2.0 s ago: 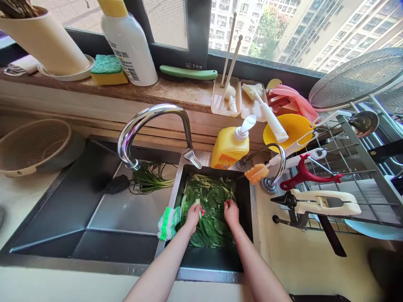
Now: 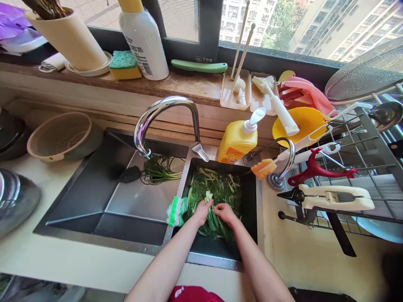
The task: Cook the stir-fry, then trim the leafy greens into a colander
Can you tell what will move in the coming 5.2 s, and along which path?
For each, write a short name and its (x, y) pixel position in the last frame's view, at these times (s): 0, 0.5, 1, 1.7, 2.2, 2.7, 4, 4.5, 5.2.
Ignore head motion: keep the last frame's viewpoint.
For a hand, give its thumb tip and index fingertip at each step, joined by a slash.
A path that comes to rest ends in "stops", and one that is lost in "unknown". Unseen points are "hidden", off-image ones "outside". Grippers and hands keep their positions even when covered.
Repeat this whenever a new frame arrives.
beige plastic colander: (63, 138) (63, 138) (63, 138) (63, 138) (63, 138) (63, 138) (63, 138) (102, 170) (187, 242)
bunch of leafy greens: (208, 207) (214, 207) (214, 211) (216, 213) (215, 212) hidden (214, 225) (190, 233) (137, 251)
left hand: (213, 199)/(212, 201) (218, 206)/(217, 203) unknown
right hand: (212, 208)/(215, 212) (213, 197)/(213, 198) (214, 197)/(215, 196) (220, 196)/(221, 196) (220, 199)/(220, 195) (222, 202)/(221, 196) (231, 208)/(229, 202) unknown

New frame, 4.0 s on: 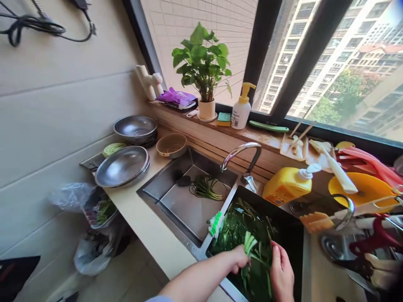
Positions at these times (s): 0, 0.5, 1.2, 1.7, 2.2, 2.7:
beige plastic colander: (171, 145) (187, 171) (235, 249) outside stops
white-handled kitchen scissors: (378, 270) (378, 270) (378, 270) (378, 270) (374, 269) (392, 291)
bunch of leafy greens: (247, 258) (227, 249) (194, 234) (229, 259) (235, 262) (242, 253)
left hand: (256, 255)/(259, 249) (208, 223)/(217, 223) (199, 239)/(200, 241) (240, 256)/(240, 255) (243, 260)/(242, 258) (250, 255)/(250, 252)

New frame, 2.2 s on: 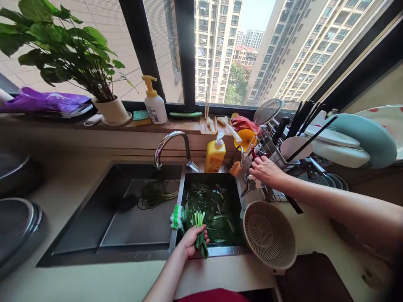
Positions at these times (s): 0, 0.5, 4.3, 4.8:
white-handled kitchen scissors: (256, 177) (254, 181) (246, 270) (241, 272)
bunch of leafy greens: (200, 233) (203, 222) hidden hidden
left hand: (205, 226)/(205, 226) (208, 218)/(208, 216) (213, 217)/(215, 215) (212, 208)/(211, 216)
right hand: (254, 170)/(254, 174) (258, 180)/(259, 175) (243, 282)/(243, 272) (239, 283)/(241, 274)

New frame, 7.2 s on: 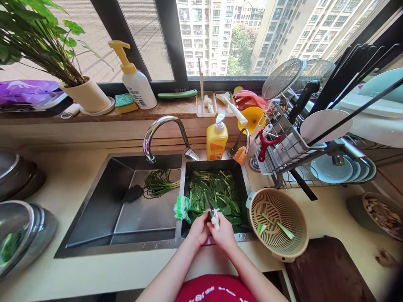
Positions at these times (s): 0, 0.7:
white-handled kitchen scissors: (213, 214) (255, 211)
single leafy green stalk: (208, 218) (223, 216)
left hand: (212, 209)/(213, 210) (227, 216)/(226, 214)
right hand: (209, 225)/(211, 221) (239, 217)/(240, 215)

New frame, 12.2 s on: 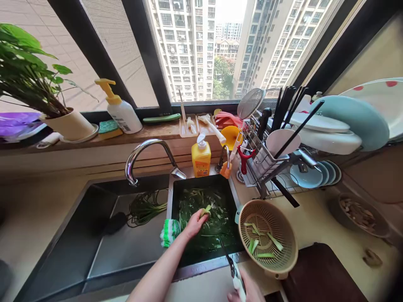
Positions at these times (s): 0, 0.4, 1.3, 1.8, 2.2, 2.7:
white-handled kitchen scissors: (236, 277) (217, 215) (218, 211) (208, 218) (207, 218) (213, 216)
small bunch of leafy greens: (205, 214) (200, 224) (200, 228) (199, 230) (199, 229) (190, 229)
left hand: (208, 212)/(208, 215) (204, 226)/(207, 223) (205, 225)/(210, 222) (208, 235)/(210, 231) (206, 233)/(208, 231) (202, 226)/(205, 224)
right hand: (229, 288)/(228, 270) (213, 230)/(213, 221) (209, 221)/(212, 219) (208, 227)/(204, 218) (208, 229)/(204, 221) (209, 224)/(211, 220)

